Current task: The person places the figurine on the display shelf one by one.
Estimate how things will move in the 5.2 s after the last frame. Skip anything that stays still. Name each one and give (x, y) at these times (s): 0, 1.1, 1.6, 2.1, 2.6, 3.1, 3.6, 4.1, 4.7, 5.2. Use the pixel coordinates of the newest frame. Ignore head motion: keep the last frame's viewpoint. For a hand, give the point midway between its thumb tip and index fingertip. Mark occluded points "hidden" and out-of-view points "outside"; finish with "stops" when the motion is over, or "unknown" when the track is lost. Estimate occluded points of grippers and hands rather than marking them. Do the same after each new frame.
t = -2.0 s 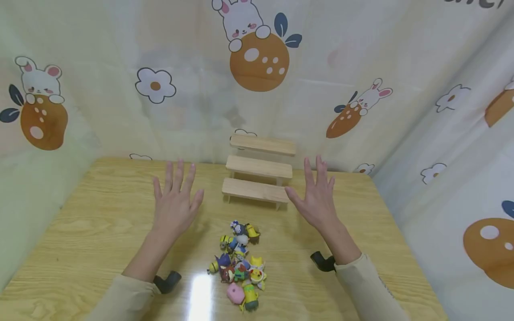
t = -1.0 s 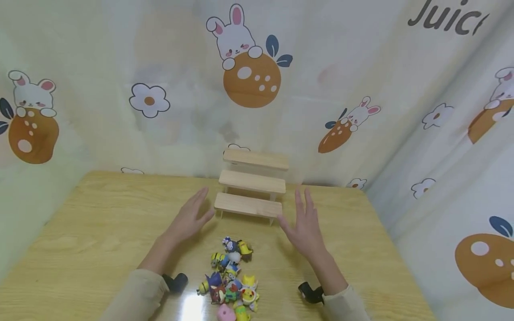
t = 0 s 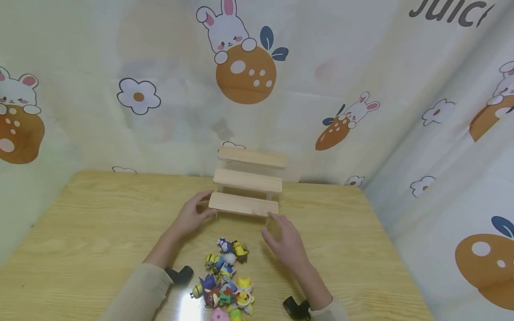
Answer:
yellow minion figurine with dark goggles: (239, 250) (240, 248) (239, 249) (246, 249) (250, 237) (255, 236) (258, 232) (253, 234) (249, 231) (244, 212)
right hand: (274, 218) (244, 245) (246, 245) (252, 243) (256, 236) (262, 232) (264, 229) (261, 229) (258, 226) (253, 209)

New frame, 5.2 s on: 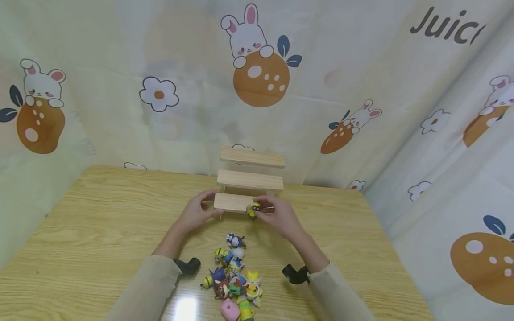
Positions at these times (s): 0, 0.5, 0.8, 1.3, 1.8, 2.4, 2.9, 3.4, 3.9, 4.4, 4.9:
yellow minion figurine with dark goggles: (254, 209) (247, 175) (241, 159) (235, 149) stops
right hand: (262, 206) (257, 172) (251, 156) (244, 146) (242, 147) (243, 147) (243, 146) (247, 153) (248, 195) (247, 218) (245, 230)

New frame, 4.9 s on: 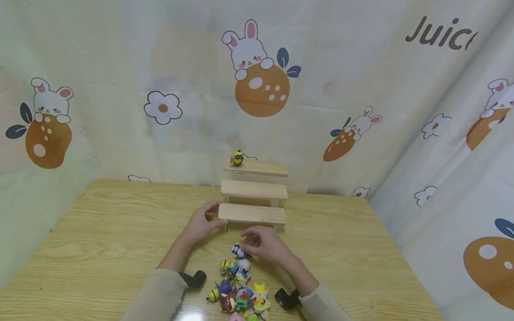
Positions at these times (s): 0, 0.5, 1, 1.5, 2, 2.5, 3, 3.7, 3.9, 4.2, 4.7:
dark blue and white Kuromi figurine: (240, 251) (239, 251) (241, 246) (242, 245) (244, 243) (247, 241) stops
right hand: (249, 239) (249, 245) (251, 239) (250, 244) (252, 240) (255, 239) (256, 241) (259, 235) stops

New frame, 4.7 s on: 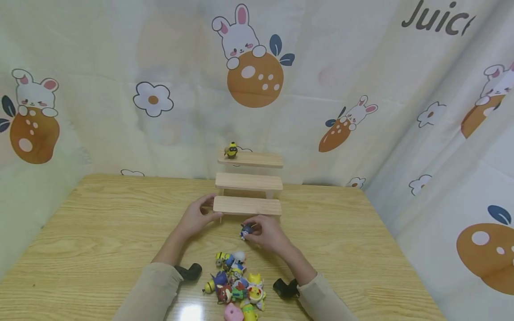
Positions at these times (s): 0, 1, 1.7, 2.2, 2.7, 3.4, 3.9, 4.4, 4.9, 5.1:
dark blue and white Kuromi figurine: (246, 231) (247, 212) (249, 176) (250, 159) (247, 153) stops
right hand: (252, 229) (256, 210) (257, 175) (258, 157) (256, 151) (255, 150) (255, 148) (257, 147) (268, 144) (271, 152)

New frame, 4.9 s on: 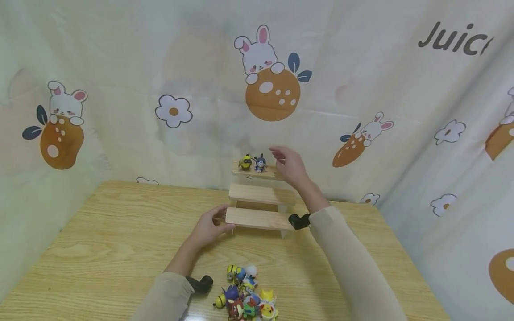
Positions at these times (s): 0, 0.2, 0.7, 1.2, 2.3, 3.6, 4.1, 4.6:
small round white figurine: (251, 271) (251, 271) (251, 271) (251, 271) (256, 266) (271, 231) (269, 227) (275, 198)
right hand: (282, 156) (284, 164) (269, 206) (258, 238) (263, 264) (276, 222) (275, 220) (281, 195)

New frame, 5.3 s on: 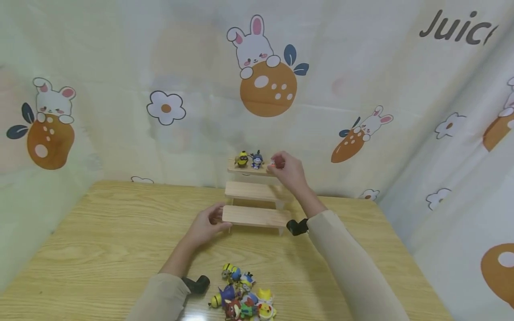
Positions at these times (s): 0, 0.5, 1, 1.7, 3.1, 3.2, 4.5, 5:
right hand: (278, 163) (276, 161) (275, 162) (277, 163) (278, 161) (278, 162) (270, 208) (234, 260)

